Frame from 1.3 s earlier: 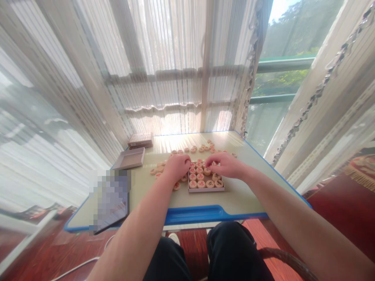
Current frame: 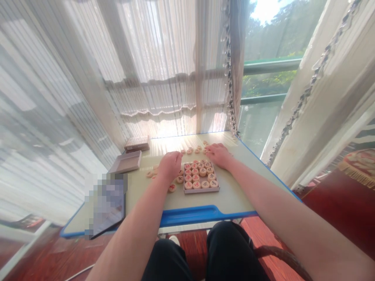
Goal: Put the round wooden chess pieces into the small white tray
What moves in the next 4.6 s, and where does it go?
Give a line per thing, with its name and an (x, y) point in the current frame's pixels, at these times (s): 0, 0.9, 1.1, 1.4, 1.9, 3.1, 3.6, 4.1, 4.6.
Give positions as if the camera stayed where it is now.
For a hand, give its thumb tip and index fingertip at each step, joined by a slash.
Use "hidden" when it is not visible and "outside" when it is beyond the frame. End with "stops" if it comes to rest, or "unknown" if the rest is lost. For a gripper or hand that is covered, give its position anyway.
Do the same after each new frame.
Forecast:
left hand: (180, 154)/(183, 159) (182, 156)/(183, 162) (182, 156)/(183, 162) (183, 156)/(183, 163) (183, 157)/(183, 164) (184, 158)/(182, 166) stops
right hand: (207, 153)/(205, 150) (208, 157)/(209, 156) (208, 157)/(208, 154) (209, 156)/(208, 155) (210, 157)/(209, 157) (203, 176)/(204, 173) (204, 182)/(204, 179) (206, 171)/(204, 175) (210, 175)/(205, 181)

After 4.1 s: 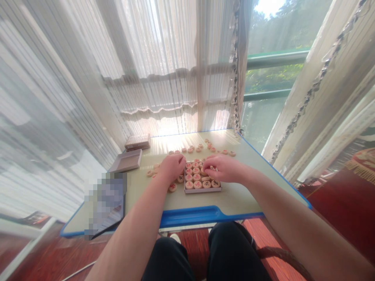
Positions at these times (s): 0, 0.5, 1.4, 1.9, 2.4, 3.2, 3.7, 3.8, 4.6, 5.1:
right hand: (207, 171)/(205, 175) (211, 175)/(206, 181) (206, 182)/(206, 183) unknown

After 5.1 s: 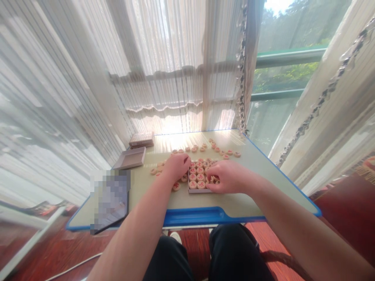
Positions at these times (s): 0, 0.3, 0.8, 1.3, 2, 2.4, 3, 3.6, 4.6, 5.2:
right hand: (210, 184)/(217, 183) (210, 172)/(210, 174) (212, 156)/(207, 152) (211, 174)/(207, 177) (215, 179)/(214, 183) (215, 178)/(210, 182) (215, 173)/(210, 179) (214, 170)/(211, 175) (218, 155)/(212, 156) (218, 156)/(214, 159)

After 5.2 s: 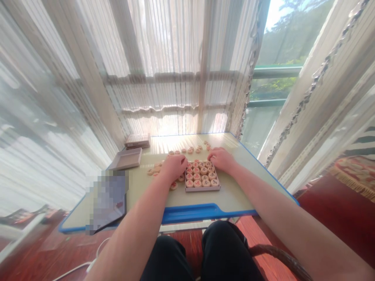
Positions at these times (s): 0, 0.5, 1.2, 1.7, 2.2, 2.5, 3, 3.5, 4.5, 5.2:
right hand: (213, 158)/(208, 161) (204, 155)/(200, 156) (201, 149)/(197, 153) (202, 149)/(202, 156) (206, 150)/(208, 158) (211, 153)/(210, 154) (210, 155)/(211, 155) (210, 155)/(210, 154) (208, 156)/(208, 156) (203, 176)/(204, 174)

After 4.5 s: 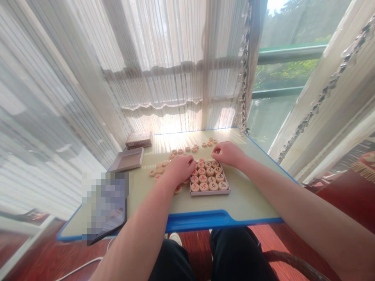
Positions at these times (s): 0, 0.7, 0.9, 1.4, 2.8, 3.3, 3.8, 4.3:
left hand: (195, 161)/(193, 166) (194, 161)/(192, 167) (194, 161)/(193, 166) (194, 160)/(192, 166) (193, 160)/(191, 166) (187, 156)/(190, 160) (192, 163)/(191, 164) (190, 162)/(192, 164)
right hand: (214, 155)/(214, 155) (210, 179)/(210, 176) (211, 179)/(212, 177) (213, 180)/(210, 178) (218, 149)/(214, 150) unknown

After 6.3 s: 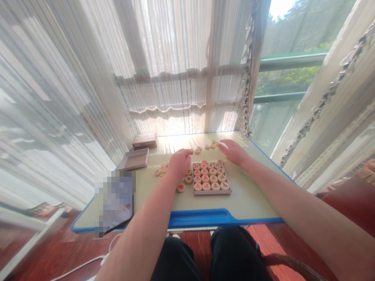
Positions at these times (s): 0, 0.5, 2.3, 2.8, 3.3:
left hand: (187, 156)/(193, 155) (186, 155)/(192, 150) (95, 149)/(103, 144) (114, 141)/(117, 140) unknown
right hand: (219, 145)/(220, 141) (216, 147)/(212, 141) (152, 134)/(151, 126) (151, 131)/(160, 127) (148, 136)/(153, 133)

